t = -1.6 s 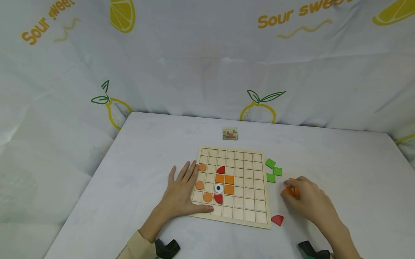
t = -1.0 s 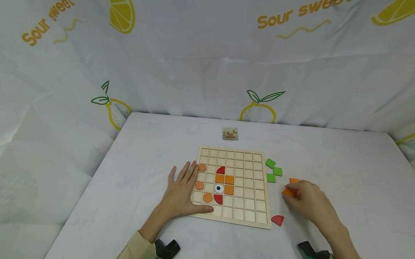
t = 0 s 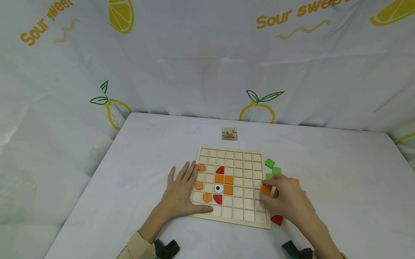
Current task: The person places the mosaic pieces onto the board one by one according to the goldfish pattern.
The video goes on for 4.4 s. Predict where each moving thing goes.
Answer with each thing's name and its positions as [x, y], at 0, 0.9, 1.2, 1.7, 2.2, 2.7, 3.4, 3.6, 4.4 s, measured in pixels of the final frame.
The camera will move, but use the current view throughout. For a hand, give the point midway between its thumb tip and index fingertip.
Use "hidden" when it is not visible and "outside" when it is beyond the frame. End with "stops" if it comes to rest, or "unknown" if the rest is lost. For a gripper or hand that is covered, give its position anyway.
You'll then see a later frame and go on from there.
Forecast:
orange square tile: [266, 189] [241, 197] [236, 198] [228, 201] stops
right hand: [268, 192] [243, 198] [237, 199] [228, 202] [229, 203] [230, 204] [257, 200] [268, 198] [307, 202]

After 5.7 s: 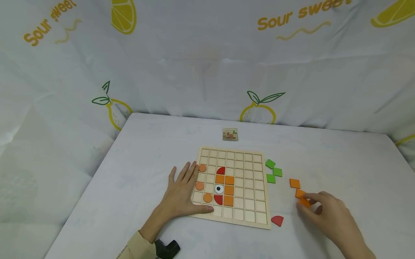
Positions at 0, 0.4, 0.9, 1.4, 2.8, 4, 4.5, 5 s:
orange square tile: [305, 203] [297, 199] [282, 193] [266, 186] [240, 182] stops
right hand: [308, 203] [299, 199] [285, 196] [268, 189] [241, 183] [249, 181] [278, 185] [301, 190]

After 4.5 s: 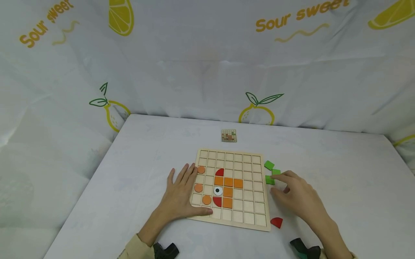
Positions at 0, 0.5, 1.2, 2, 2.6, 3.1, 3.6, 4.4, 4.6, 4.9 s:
orange square tile: [300, 196] [300, 196] [300, 196] [295, 192] [283, 189] [263, 187] [245, 191] [239, 193] stops
right hand: [277, 186] [299, 192] [306, 199] [303, 195] [286, 193] [266, 191] [248, 194] [242, 196] stops

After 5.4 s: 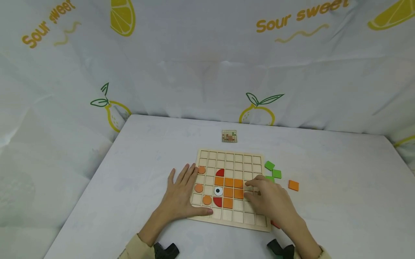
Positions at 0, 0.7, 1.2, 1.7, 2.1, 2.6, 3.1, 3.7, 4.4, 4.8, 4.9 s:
orange square tile: [294, 186] [294, 186] [294, 186] [293, 186] [291, 185] [288, 185] [278, 186] [262, 191] [243, 199] [241, 203] [241, 203]
right hand: [250, 192] [287, 184] [299, 187] [299, 189] [297, 189] [293, 188] [283, 191] [264, 195] [247, 203] [244, 206] [243, 206]

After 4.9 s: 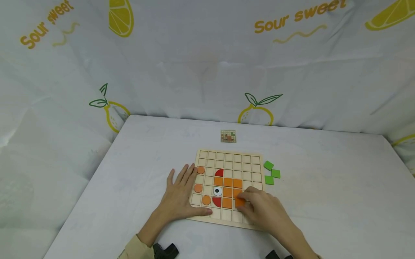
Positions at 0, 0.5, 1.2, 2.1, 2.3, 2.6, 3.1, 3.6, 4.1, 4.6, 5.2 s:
right hand: [242, 206] [241, 208] [240, 209] [261, 207] [268, 210] [275, 216] [279, 227] [279, 227] [282, 226] [279, 226] [280, 222]

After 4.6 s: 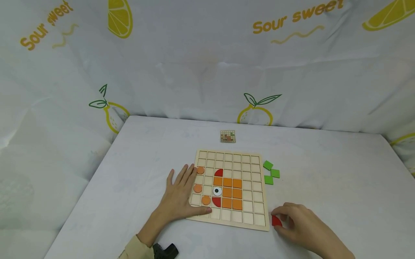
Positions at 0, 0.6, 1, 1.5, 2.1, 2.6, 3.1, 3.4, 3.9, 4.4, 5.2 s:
red quarter-circle tile: [276, 221] [278, 217] [261, 207] [252, 206] [250, 205] stops
right hand: [279, 225] [279, 221] [264, 211] [255, 212] [254, 213] [253, 210] [252, 209] [256, 202] [271, 185] stops

